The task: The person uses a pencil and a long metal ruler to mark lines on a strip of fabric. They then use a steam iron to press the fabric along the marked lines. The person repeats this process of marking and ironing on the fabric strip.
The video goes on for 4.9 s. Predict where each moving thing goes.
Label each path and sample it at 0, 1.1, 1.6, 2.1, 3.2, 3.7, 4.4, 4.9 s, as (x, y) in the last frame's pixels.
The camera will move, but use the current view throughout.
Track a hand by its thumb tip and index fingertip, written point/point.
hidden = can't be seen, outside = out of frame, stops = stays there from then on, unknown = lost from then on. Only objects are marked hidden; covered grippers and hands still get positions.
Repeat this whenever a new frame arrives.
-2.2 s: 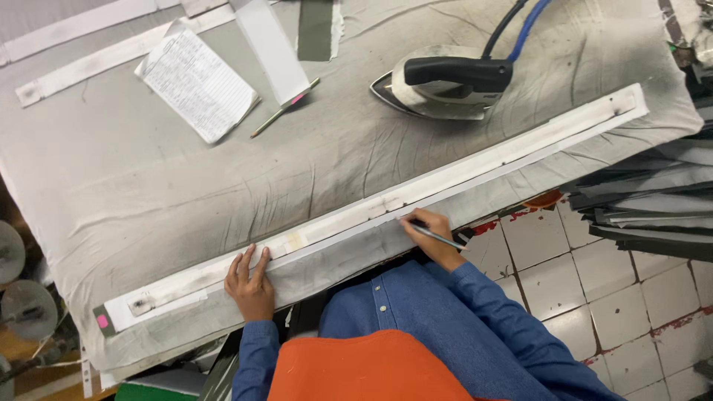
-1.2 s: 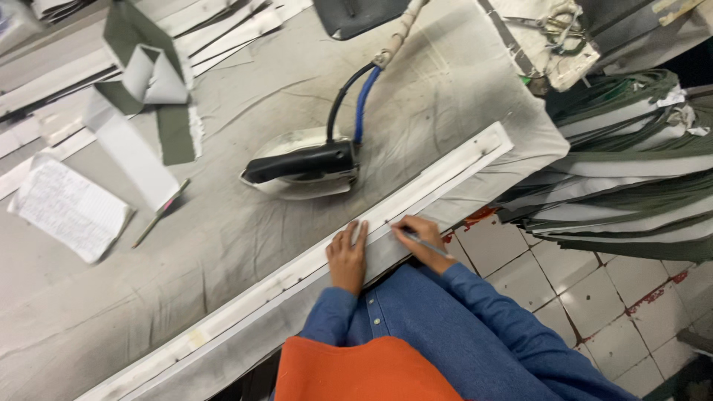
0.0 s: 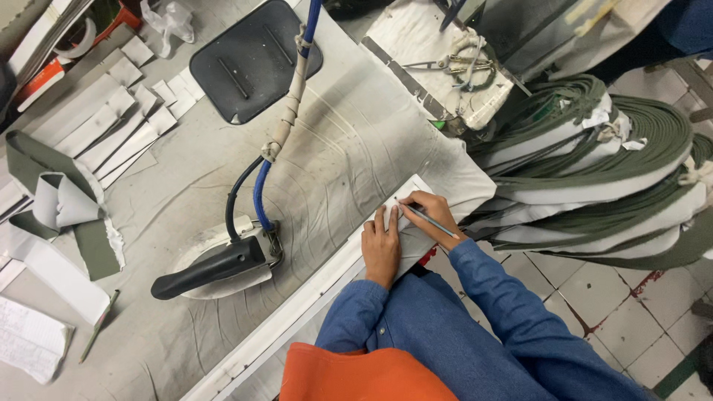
light blue pencil: (430, 221) (455, 207) (442, 212) (188, 309) (444, 189) (436, 206) (397, 237) (367, 269)
steam iron with black handle: (221, 265) (221, 265) (221, 265) (224, 264) (433, 172) (420, 182) (386, 207) (359, 234)
left hand: (389, 229)/(394, 213) (401, 224)/(405, 205) (404, 222)/(406, 209) (412, 217)/(405, 212) (388, 228)/(394, 217) (375, 249)/(378, 231) (350, 279)/(344, 263) (320, 297)/(324, 289)
right hand: (400, 210)/(399, 209) (432, 191)/(432, 189) (413, 196)/(409, 197) (168, 311)/(175, 278) (414, 204)/(411, 179) (405, 225)/(394, 199) (372, 260)/(363, 233) (343, 291)/(338, 264)

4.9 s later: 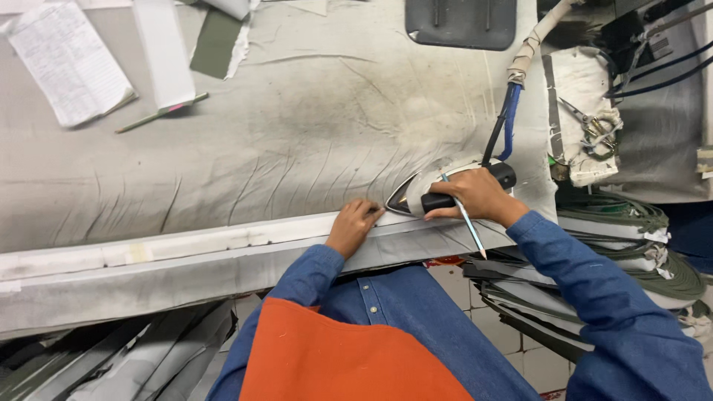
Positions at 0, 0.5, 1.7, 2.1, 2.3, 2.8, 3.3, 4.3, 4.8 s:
light blue pencil: (465, 216) (433, 222) (134, 265) (7, 288) outside outside outside (122, 222) outside
steam iron with black handle: (448, 190) (423, 195) (172, 225) (70, 243) (26, 246) outside outside (320, 133) (320, 133)
left hand: (376, 221)/(382, 217) (341, 228)/(350, 222) (104, 269)/(106, 252) (7, 283)/(9, 267) outside outside outside outside outside
right hand: (429, 222)/(436, 198) (400, 225)/(407, 201) (96, 272)/(121, 243) outside/(1, 262) outside outside outside (103, 210)/(99, 196) outside

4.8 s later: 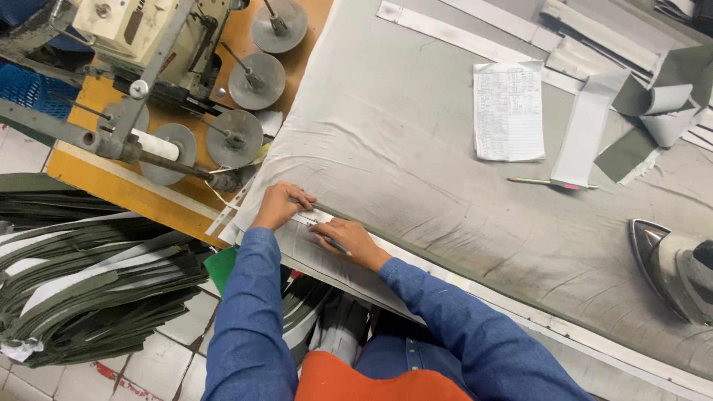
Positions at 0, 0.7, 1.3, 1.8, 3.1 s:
light blue pencil: (333, 243) (434, 292) (544, 348) outside outside
left hand: (307, 214)/(311, 211) (393, 268)/(403, 263) (494, 313)/(509, 308) (605, 362)/(629, 360) outside
right hand: (317, 242)/(315, 237) (424, 295)/(417, 280) (560, 354)/(535, 326) (662, 399)/(648, 383) outside

